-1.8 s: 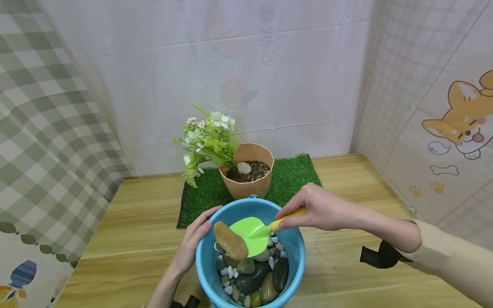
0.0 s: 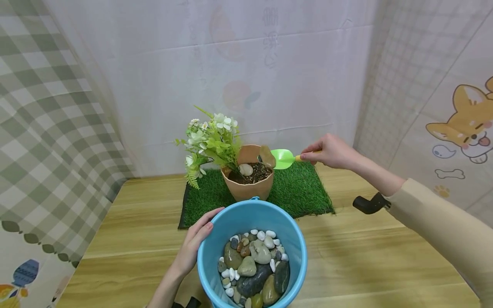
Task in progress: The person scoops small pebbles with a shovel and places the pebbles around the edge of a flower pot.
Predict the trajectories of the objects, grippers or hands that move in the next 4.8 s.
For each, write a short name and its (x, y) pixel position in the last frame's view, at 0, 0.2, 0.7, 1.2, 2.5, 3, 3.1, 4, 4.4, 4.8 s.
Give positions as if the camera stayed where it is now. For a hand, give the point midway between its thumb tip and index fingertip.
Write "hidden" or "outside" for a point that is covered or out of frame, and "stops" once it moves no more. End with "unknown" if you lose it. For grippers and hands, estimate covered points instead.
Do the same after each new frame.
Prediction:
green shovel with yellow handle: (286, 158) (285, 156) (286, 154) (284, 152) (281, 151) (278, 147) (278, 147) (275, 159) (268, 175) (264, 200)
oblong tan-brown stone: (267, 157) (266, 154) (268, 153) (266, 152) (265, 152) (256, 170) stops
right hand: (299, 159) (297, 156) (297, 153) (294, 151) (290, 149) (288, 146) (288, 147) (289, 161) (286, 176) (282, 201)

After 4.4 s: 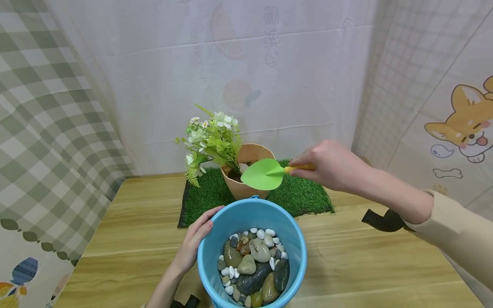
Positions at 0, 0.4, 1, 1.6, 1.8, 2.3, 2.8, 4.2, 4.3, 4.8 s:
green shovel with yellow handle: (269, 174) (264, 199) (267, 221) (265, 227) (266, 230) (273, 240) (271, 242) (255, 272) stops
mottled light gray stone: (259, 250) (259, 250) (259, 250) (259, 250) (261, 252) (264, 262) (263, 265) (244, 291) stops
right hand: (286, 174) (283, 200) (284, 223) (288, 226) (288, 230) (289, 239) (286, 242) (268, 270) (268, 271) (265, 263)

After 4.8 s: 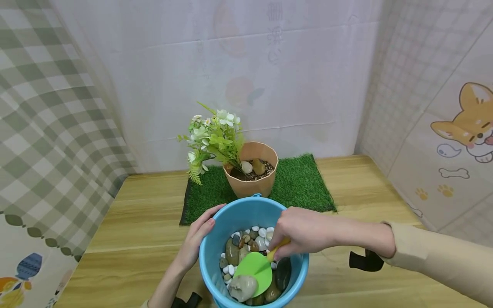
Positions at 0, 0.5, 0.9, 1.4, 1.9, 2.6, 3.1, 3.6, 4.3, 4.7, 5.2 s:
green shovel with yellow handle: (257, 269) (258, 264) (262, 247) (267, 226) (271, 206) (273, 177) (271, 168) (269, 165) (255, 170) stops
mottled light gray stone: (243, 287) (238, 281) (241, 259) (247, 233) (250, 211) (252, 176) (253, 168) (252, 166) (241, 172) stops
right hand: (267, 263) (271, 255) (279, 240) (288, 222) (292, 204) (291, 178) (286, 167) (281, 163) (265, 168) (260, 169) (262, 170)

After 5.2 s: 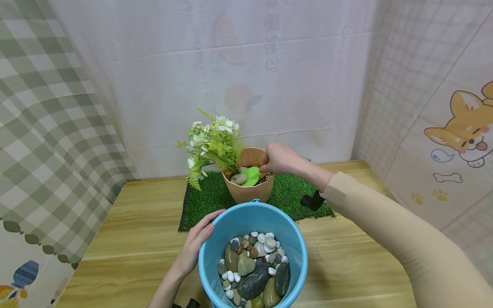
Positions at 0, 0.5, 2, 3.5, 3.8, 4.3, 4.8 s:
green shovel with yellow handle: (251, 175) (257, 168) (264, 197) (266, 244) (267, 244) (260, 257) (259, 260)
rounded triangular olive-beige stone: (246, 264) (246, 264) (246, 264) (246, 264) (246, 264) (238, 269) (236, 271)
right hand: (260, 175) (268, 168) (282, 197) (282, 248) (285, 245) (274, 256) (273, 260)

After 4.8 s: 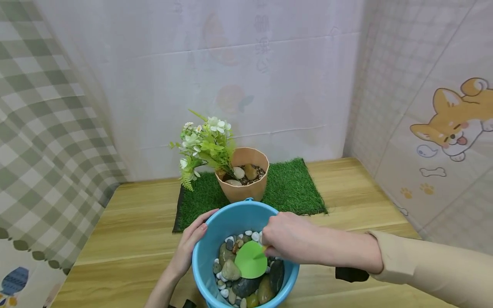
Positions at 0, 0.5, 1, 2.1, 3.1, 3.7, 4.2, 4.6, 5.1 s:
green shovel with yellow handle: (253, 258) (253, 257) (245, 263) (243, 262) (246, 267) (247, 264) (253, 243) (263, 216) (275, 179)
rounded triangular olive-beige stone: (230, 270) (231, 270) (226, 267) (228, 272) (235, 285) (233, 278) (239, 254) (248, 222) (261, 180)
small white pebble: hidden hidden hidden (217, 279) (221, 292) (219, 282) (223, 255) (234, 219) (250, 175)
right hand: (266, 257) (266, 257) (259, 264) (259, 259) (261, 262) (265, 257) (272, 240) (282, 217) (293, 184)

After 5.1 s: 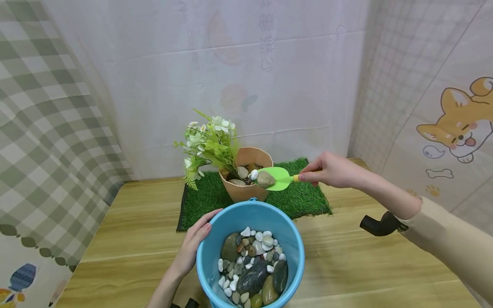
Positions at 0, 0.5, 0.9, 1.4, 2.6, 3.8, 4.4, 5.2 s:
green shovel with yellow handle: (280, 179) (286, 160) (285, 159) (283, 156) (276, 157) (258, 214) (255, 220) (252, 238)
rounded triangular olive-beige stone: (265, 180) (273, 160) (272, 158) (272, 157) (249, 174) stops
small white pebble: (254, 175) (265, 156) (264, 155) hidden hidden hidden hidden hidden
right hand: (297, 184) (299, 165) (297, 162) (293, 160) (291, 160) (279, 219) (275, 219) (274, 234)

